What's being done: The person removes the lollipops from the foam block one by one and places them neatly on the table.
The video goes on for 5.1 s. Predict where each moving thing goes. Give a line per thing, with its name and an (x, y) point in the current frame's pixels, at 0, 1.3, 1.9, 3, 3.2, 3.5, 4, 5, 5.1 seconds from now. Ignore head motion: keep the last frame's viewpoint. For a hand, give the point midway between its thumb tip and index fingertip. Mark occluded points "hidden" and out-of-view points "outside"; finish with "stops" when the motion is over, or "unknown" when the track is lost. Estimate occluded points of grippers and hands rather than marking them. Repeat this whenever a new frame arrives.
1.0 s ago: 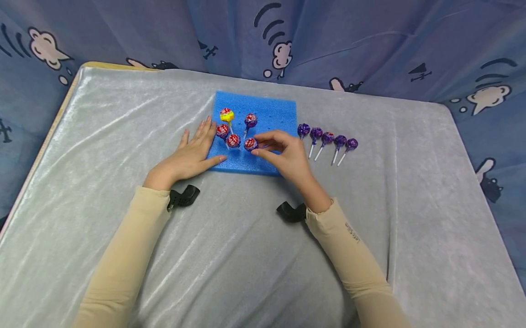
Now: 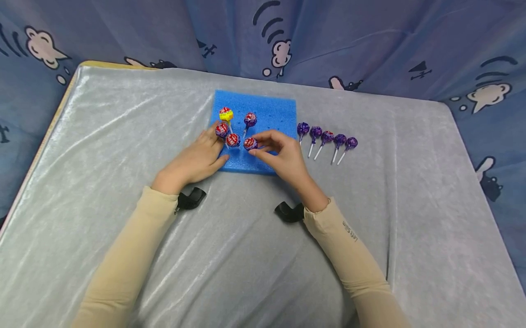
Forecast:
purple lollipop: (250, 144) (307, 140) (308, 150) (304, 156) stops
right hand: (261, 146) (318, 138) (319, 148) (318, 156) (319, 154) (322, 150) (316, 142) (273, 126) (271, 126)

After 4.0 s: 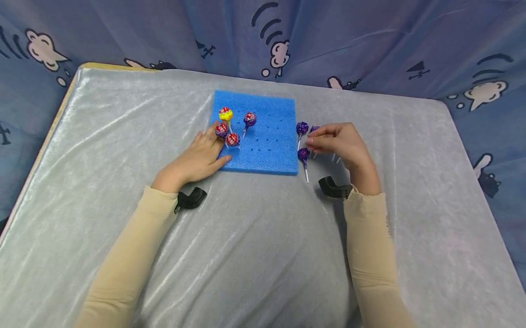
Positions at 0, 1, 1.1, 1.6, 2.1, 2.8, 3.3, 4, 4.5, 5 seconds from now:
purple lollipop: (250, 119) (250, 119) (250, 119) (250, 119) (249, 120) (254, 119) (273, 124) (294, 129) (305, 130) (319, 135)
right hand: (316, 140) (273, 125) (270, 125) (263, 120) (259, 120) (265, 120) (283, 125) (304, 130) (315, 131) (330, 136)

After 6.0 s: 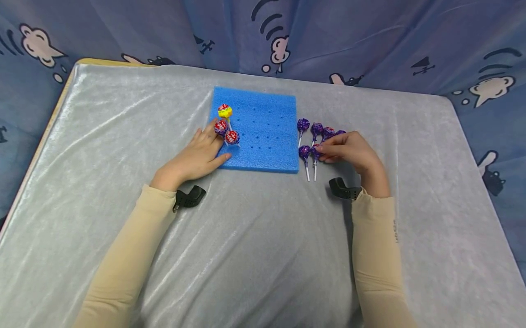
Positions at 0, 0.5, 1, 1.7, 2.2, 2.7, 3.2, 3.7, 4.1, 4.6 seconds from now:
purple lollipop: (232, 138) (232, 138) (232, 138) (232, 138) (232, 138) (232, 138) (234, 137) (239, 133) (249, 131) (288, 131)
right hand: (327, 150) (330, 150) (332, 142) (300, 133) (257, 135) (243, 136) (243, 136) (249, 133) (259, 131) (298, 131)

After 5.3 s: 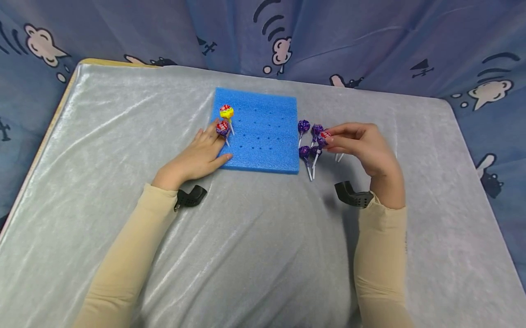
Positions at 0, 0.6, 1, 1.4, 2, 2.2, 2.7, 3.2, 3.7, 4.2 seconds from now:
purple lollipop: (324, 139) (331, 147) (329, 151) (327, 154) stops
yellow lollipop: (227, 111) (227, 111) (227, 111) (227, 111) (227, 111) (227, 111) (227, 111) (227, 111) (227, 111) (244, 119)
right hand: (335, 137) (341, 143) (341, 149) (339, 151) (337, 154) (338, 154) (343, 148) (329, 136) (303, 128) (259, 123)

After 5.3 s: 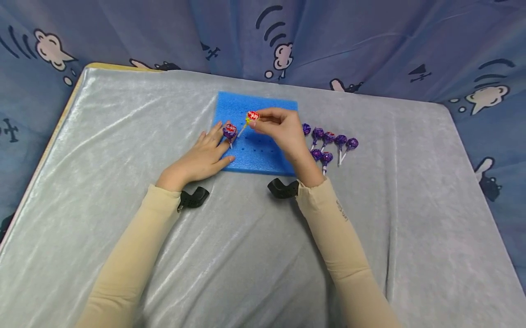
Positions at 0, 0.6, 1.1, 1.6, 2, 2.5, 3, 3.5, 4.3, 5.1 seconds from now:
yellow lollipop: (251, 118) (265, 121) (275, 129) (300, 133) (328, 138) (345, 151) (343, 160) (338, 162) stops
right hand: (261, 120) (272, 123) (285, 129) (309, 133) (336, 137) (355, 150) (351, 157) (348, 161) (329, 130) (241, 133)

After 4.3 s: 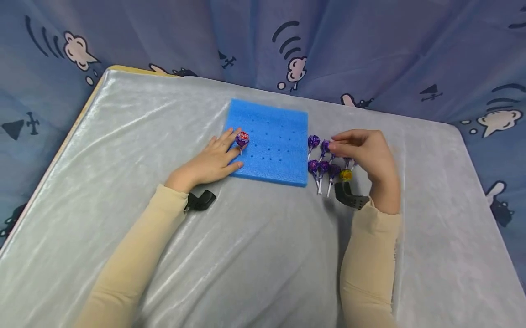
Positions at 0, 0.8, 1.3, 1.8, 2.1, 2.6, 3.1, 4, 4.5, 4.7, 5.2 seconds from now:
purple lollipop: (242, 139) (243, 139) (248, 139) (264, 145) (271, 147) (287, 147) (309, 143) (338, 142) (355, 144) (362, 146) (371, 152)
right hand: (339, 143) (251, 140) (257, 139) (273, 144) (280, 147) (298, 147) (318, 144) (348, 141) (366, 143) (373, 145) (381, 151)

